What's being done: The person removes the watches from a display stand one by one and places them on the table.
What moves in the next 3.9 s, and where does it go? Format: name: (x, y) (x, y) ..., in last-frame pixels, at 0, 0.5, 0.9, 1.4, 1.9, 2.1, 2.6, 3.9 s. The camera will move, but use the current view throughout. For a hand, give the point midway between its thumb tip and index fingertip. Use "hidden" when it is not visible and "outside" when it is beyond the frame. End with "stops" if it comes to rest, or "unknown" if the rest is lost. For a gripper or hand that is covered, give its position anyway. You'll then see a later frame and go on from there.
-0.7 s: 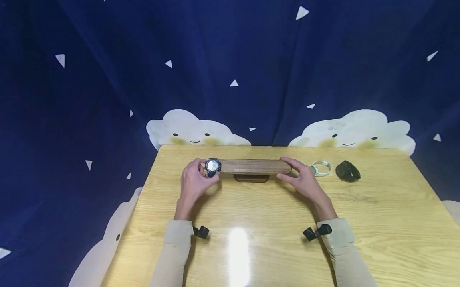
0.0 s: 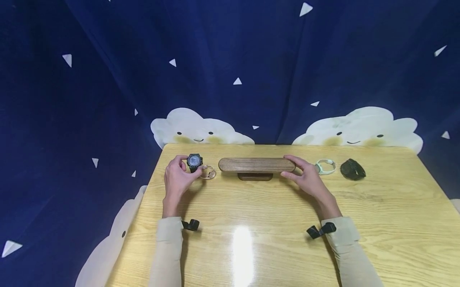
black digital watch: (195, 162) (185, 165) (185, 167) stops
left hand: (198, 163) (188, 165) (188, 168) (188, 169) (191, 170) (191, 170) (191, 171) (192, 167)

